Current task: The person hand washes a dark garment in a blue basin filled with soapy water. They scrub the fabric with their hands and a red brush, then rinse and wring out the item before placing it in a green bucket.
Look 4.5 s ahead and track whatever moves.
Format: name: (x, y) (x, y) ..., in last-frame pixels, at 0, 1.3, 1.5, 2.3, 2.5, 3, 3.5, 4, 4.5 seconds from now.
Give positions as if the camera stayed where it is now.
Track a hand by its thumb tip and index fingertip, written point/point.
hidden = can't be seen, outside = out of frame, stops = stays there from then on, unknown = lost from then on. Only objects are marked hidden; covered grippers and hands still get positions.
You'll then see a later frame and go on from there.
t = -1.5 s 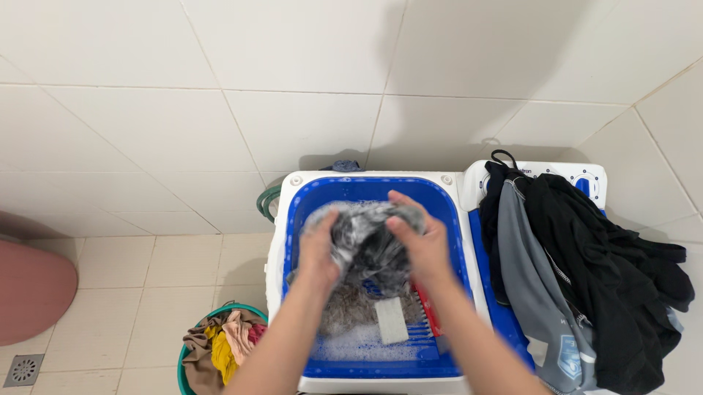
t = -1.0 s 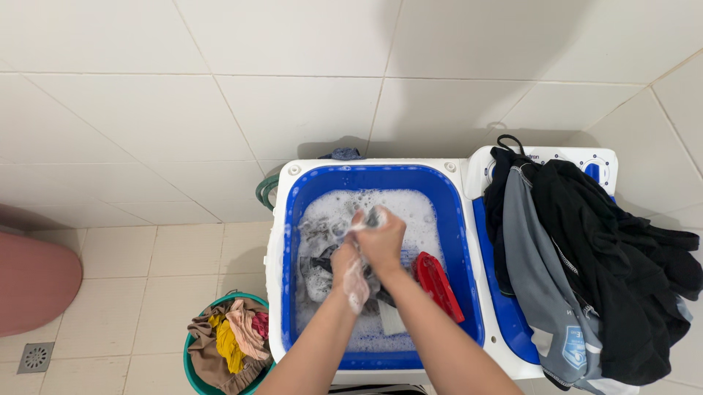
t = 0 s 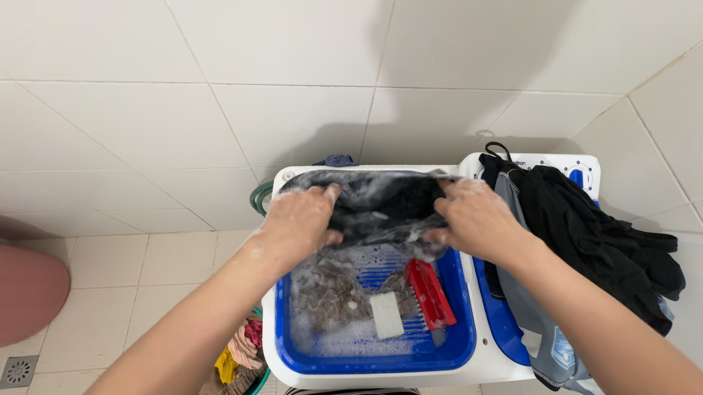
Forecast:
dark gray garment: (379, 208) (361, 215) (358, 217) (351, 244) (359, 248) (351, 245) (353, 247) (350, 244) (386, 250)
left hand: (339, 238)/(330, 196) (362, 215)/(364, 234) (381, 229)/(372, 239) (325, 194)/(348, 209) (340, 225)/(355, 224) (364, 231)/(369, 239) (316, 217)/(326, 225) (345, 231)/(361, 240) (332, 224)/(351, 218)
right hand: (424, 236)/(447, 213) (377, 253)/(376, 253) (365, 288)/(366, 289) (379, 213)/(379, 218) (324, 269)/(330, 276) (361, 228)/(374, 251) (377, 231)/(374, 220) (355, 225)/(363, 249) (474, 211)/(463, 229)

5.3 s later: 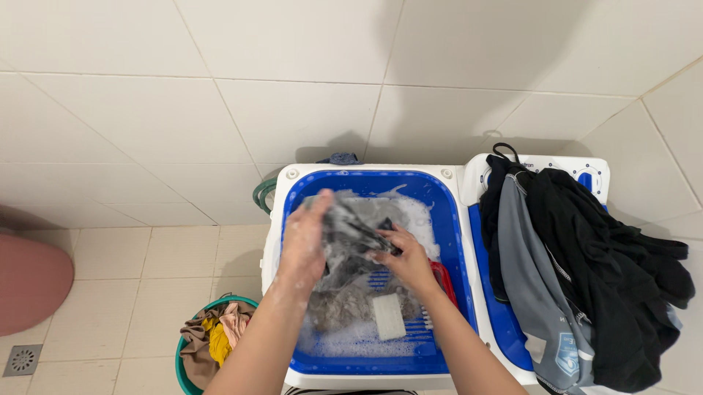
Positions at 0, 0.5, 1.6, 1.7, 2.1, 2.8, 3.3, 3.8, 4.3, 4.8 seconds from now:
dark gray garment: (351, 239) (366, 251) (364, 246) (356, 247) (366, 248) (349, 244) (348, 246) (361, 245) (338, 276) (340, 279)
left hand: (325, 199)/(331, 203) (349, 235)/(361, 238) (345, 230)/(363, 237) (341, 225)/(360, 230) (288, 201)/(341, 210) (308, 206)/(318, 208) (352, 234)/(365, 238) (327, 211)/(339, 206) (324, 250)/(336, 252) (336, 245)/(350, 251)
right hand: (366, 252)/(377, 239) (367, 217)/(365, 220) (353, 235)/(357, 253) (349, 235)/(354, 251) (417, 216)/(415, 231) (378, 242)/(378, 239) (359, 218)/(360, 226) (401, 225)/(408, 203) (311, 278)/(317, 287) (316, 268)/(320, 287)

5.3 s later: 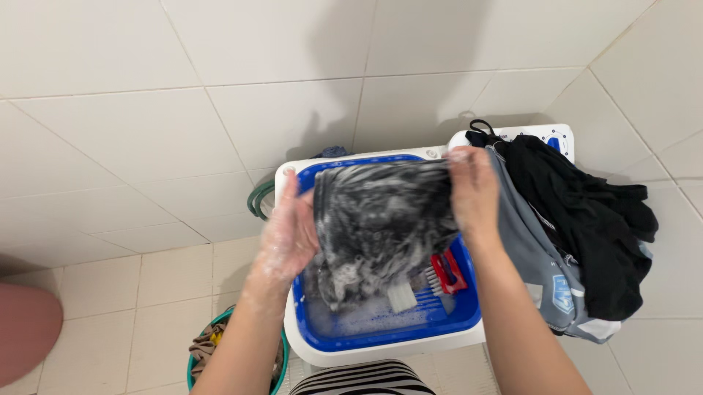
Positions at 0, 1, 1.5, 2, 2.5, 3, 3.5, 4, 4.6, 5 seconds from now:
dark gray garment: (379, 222) (379, 244) (394, 240) (419, 190) (367, 206) (367, 196) (403, 179) (385, 202) (367, 202) (394, 205)
left hand: (289, 177)/(343, 187) (368, 226)/(376, 229) (421, 215)/(398, 226) (375, 223)/(368, 206) (359, 237)/(349, 214) (394, 227)/(346, 165) (360, 192)/(344, 170) (375, 219)/(378, 191) (351, 195)/(347, 182) (380, 150)/(402, 165)
right hand: (457, 154)/(455, 156) (374, 205)/(376, 212) (397, 172)/(389, 178) (457, 105)/(467, 122) (400, 209)/(403, 200) (381, 182)/(377, 174) (462, 165)/(463, 158) (421, 166)/(380, 178) (408, 159)/(391, 165) (366, 207)/(379, 178)

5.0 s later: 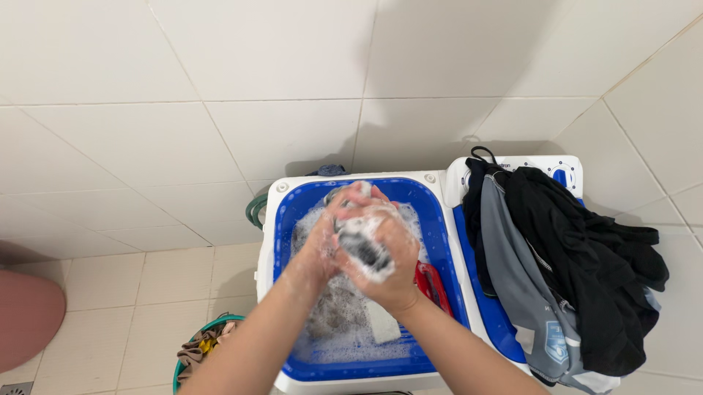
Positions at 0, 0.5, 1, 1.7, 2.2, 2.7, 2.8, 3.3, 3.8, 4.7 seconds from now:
dark gray garment: (365, 244) (397, 202) (430, 197) (419, 217) (407, 216) (412, 248) (408, 254) (409, 229) (393, 243) (204, 336)
left hand: (356, 182)/(382, 197) (430, 216)/(444, 202) (438, 220)/(412, 205) (434, 249)/(451, 244) (359, 188)/(367, 198) (464, 181)/(451, 198) (471, 192)/(448, 207) (450, 210)/(429, 226) (412, 225)/(406, 234) (217, 341)/(203, 328)
right hand: (331, 246)/(345, 218) (358, 282)/(368, 278) (365, 265)/(362, 264) (438, 195)/(392, 207) (404, 210)/(430, 185) (404, 268)/(411, 271) (397, 275)/(403, 278) (381, 273)/(379, 274) (359, 277)/(344, 267) (307, 278)/(306, 258)

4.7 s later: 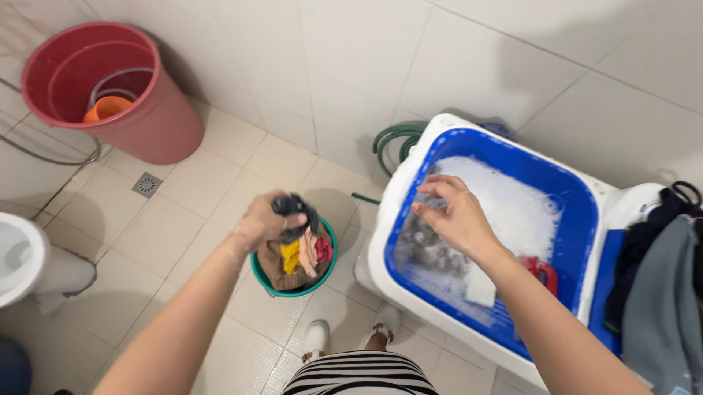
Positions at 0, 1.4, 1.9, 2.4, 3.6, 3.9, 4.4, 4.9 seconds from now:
dark gray garment: (294, 212) (292, 271) stops
brown garment: (431, 244) (431, 244) (418, 226) (443, 232) (456, 217) (491, 185) (456, 171) (564, 172)
white soap bar: (480, 287) (480, 287) (464, 281) (469, 288) (510, 278) (485, 257) (475, 254) (669, 162)
left hand: (305, 220)/(296, 205) (333, 225)/(334, 213) (403, 245)/(410, 240) (454, 204)/(448, 203) (441, 203)/(439, 195) (522, 100)/(529, 102) (503, 59)/(513, 73) (541, 184)/(537, 119)
right hand: (416, 208)/(420, 192) (469, 243)/(467, 240) (454, 282)/(461, 261) (448, 292)/(459, 263) (509, 254)/(508, 250) (478, 234)/(489, 227) (479, 219)/(472, 218) (663, 106)/(652, 115)

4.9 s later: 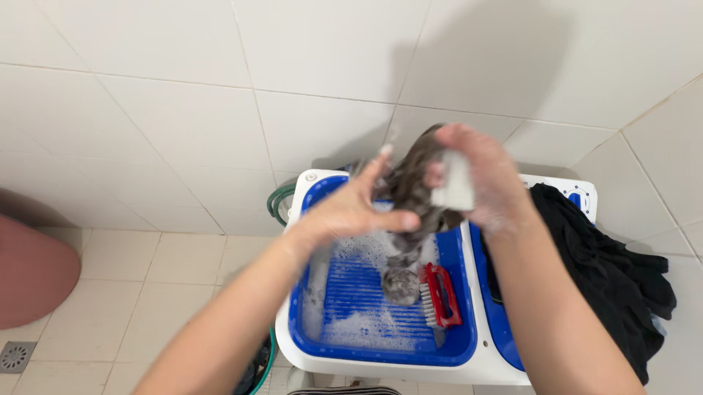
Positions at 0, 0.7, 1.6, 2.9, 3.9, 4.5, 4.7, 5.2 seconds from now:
brown garment: (415, 192) (367, 236) (402, 208) (388, 235) (367, 264) (369, 272) (350, 248) (360, 219)
white soap bar: (454, 182) (402, 252) (501, 196) (442, 219) (398, 245) (402, 273) (401, 307) (373, 319)
left hand: (403, 207)/(384, 152) (343, 253)/(335, 243) (362, 162)/(362, 163) (406, 222)/(403, 220) (362, 260)/(368, 259) (350, 248)/(367, 254) (354, 216)/(368, 220) (380, 176)/(388, 181)
right hand: (448, 130)/(446, 137) (384, 251)/(389, 248) (484, 150)/(483, 149) (402, 201)/(403, 181) (383, 245)/(385, 232) (406, 236)/(396, 248) (396, 270)/(393, 286) (415, 218)/(411, 208)

